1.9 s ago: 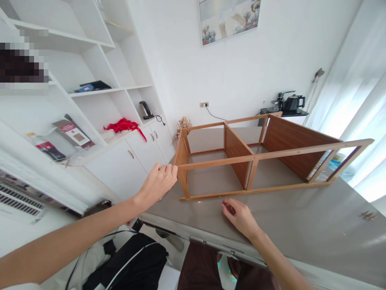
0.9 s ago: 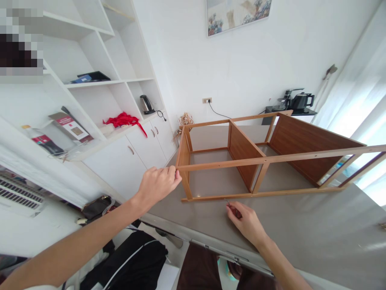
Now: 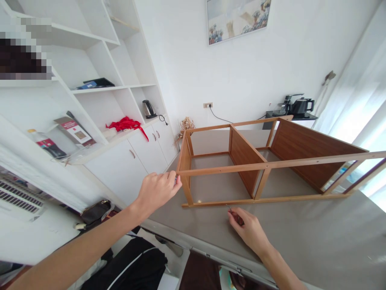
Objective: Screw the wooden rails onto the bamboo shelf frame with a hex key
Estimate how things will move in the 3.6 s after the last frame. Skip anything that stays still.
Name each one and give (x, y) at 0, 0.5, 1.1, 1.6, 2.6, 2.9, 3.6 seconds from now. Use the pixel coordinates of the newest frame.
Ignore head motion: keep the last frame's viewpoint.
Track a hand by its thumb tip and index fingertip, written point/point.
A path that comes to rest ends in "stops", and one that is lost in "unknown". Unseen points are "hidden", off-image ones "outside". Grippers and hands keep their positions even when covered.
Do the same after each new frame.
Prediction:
small metal hex key: (230, 209) (230, 209) (230, 210) (230, 209) (280, 227) hidden hidden
small metal screw: (177, 176) hidden hidden (185, 189) (270, 220) (310, 225) outside
left hand: (177, 178)/(169, 184) (176, 175)/(170, 186) (175, 178)/(172, 183) (181, 191)/(178, 197) (268, 219)/(270, 227) (278, 236)/(280, 233) (283, 243)/(284, 243)
right hand: (231, 215)/(229, 215) (231, 215)/(230, 216) (231, 215)/(230, 215) (231, 214)/(229, 213) (271, 221)/(267, 223) (362, 236)/(347, 229) outside

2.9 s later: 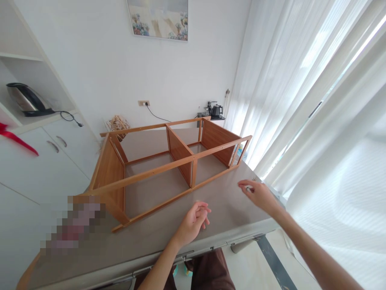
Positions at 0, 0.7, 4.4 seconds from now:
small metal screw: (223, 192) (256, 179) hidden
left hand: (206, 210)/(208, 207) (209, 214)/(211, 214) (132, 231)/(125, 215)
right hand: (242, 187)/(238, 186) (259, 181)/(258, 177) (219, 187)/(219, 184)

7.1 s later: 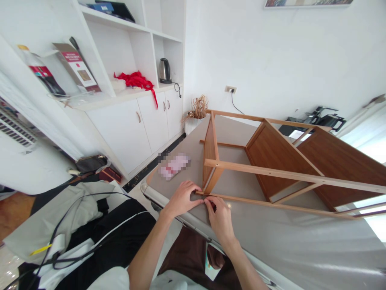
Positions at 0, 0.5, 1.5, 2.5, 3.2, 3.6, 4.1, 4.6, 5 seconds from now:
small metal hex key: (205, 199) (206, 200) (205, 199) (203, 197) (196, 196) (203, 196) (200, 194) (195, 194) (191, 198)
left hand: (203, 200)/(202, 193) (204, 200)/(202, 193) (204, 200)/(202, 192) (202, 198)/(202, 193) (190, 197)/(195, 193) (198, 195)/(201, 191) (197, 195)/(201, 192) (187, 187)/(198, 183) (190, 186)/(198, 184)
right hand: (208, 200)/(205, 201) (211, 203)/(207, 202) (209, 201)/(207, 201) (206, 199)/(204, 196) (200, 200)/(195, 197) (206, 199)/(203, 199) (204, 199)/(201, 199) (197, 199)/(193, 199) (195, 202)/(191, 202)

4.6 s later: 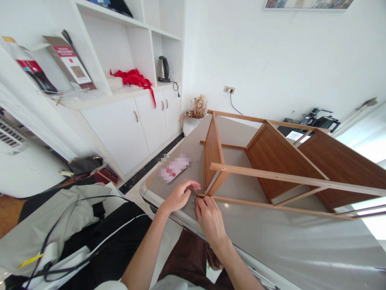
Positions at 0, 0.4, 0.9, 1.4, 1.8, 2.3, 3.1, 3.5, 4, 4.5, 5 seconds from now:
small metal hex key: (197, 198) (193, 202) (206, 204) (209, 203) (209, 201) (208, 200) (206, 199) hidden hidden hidden hidden
left hand: (189, 191)/(200, 187) (192, 190)/(200, 187) (200, 198)/(204, 196) (201, 198)/(205, 196) (196, 197)/(205, 197) (199, 195)/(204, 195) stops
right hand: (199, 203)/(195, 203) (198, 207)/(193, 206) (211, 207)/(210, 206) (215, 205)/(213, 205) (213, 203)/(212, 203) (202, 206)/(195, 199) (211, 204)/(209, 203) (204, 206)/(196, 199) (201, 205)/(195, 201) (199, 206)/(197, 206) (197, 210)/(193, 208)

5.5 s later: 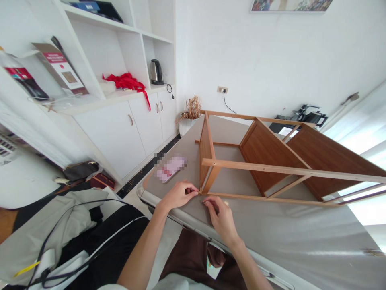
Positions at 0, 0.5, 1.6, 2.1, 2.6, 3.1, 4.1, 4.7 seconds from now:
right hand: (209, 202)/(206, 202) (208, 199)/(206, 199) (204, 209)/(201, 207) (207, 201)/(205, 200) (208, 200)/(208, 200) (208, 199)/(209, 199) (201, 201)/(194, 195) (196, 202)/(190, 202)

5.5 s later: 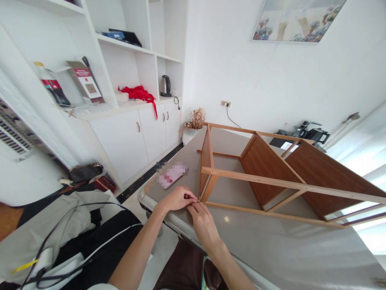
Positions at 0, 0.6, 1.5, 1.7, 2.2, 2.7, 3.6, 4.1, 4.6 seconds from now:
right hand: (194, 212)/(187, 208) (206, 211)/(204, 211) (206, 207)/(205, 208) (207, 207)/(205, 207) (197, 209)/(191, 206) (192, 212)/(187, 212) (209, 208)/(205, 207) stops

